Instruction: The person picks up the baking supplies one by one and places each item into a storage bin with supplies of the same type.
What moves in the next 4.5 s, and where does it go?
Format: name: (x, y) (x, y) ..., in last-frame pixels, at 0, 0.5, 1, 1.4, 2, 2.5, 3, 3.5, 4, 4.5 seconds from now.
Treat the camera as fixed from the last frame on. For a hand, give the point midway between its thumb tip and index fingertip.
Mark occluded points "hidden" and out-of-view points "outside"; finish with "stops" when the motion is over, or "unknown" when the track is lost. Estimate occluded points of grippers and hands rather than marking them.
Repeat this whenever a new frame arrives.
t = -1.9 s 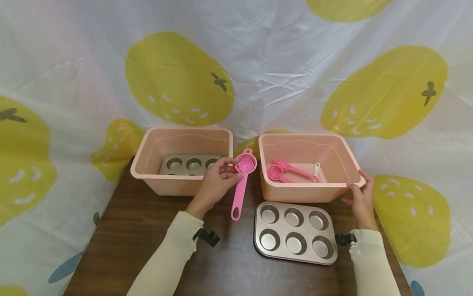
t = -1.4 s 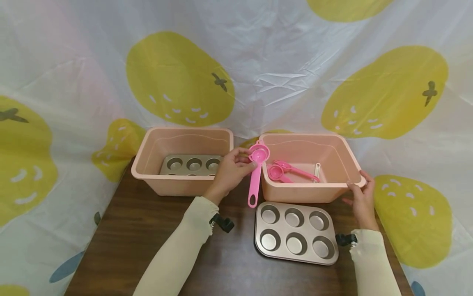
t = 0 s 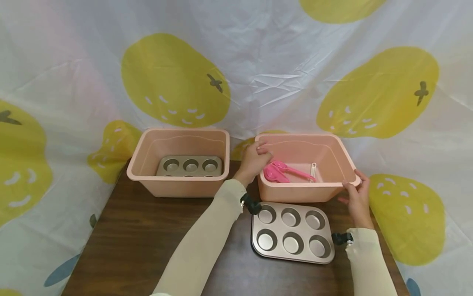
left hand: (270, 147) (268, 149) (263, 150) (256, 154) (237, 155) (211, 156) (177, 161) (153, 165) (140, 168) (146, 167)
right hand: (346, 173) (346, 173) (345, 174) (347, 175) (347, 184) (336, 194) (326, 205) (320, 216) (317, 221) (315, 216)

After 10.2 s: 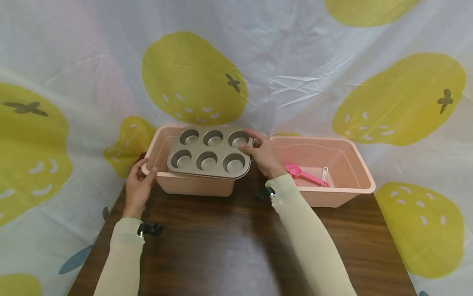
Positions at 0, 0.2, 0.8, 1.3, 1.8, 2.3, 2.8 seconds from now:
six-cup metal muffin tin: (210, 151) (206, 151) (193, 152) (193, 158) (195, 160) (201, 166) (201, 166)
right hand: (243, 138) (239, 137) (221, 137) (217, 140) (220, 141) (223, 137) (224, 132)

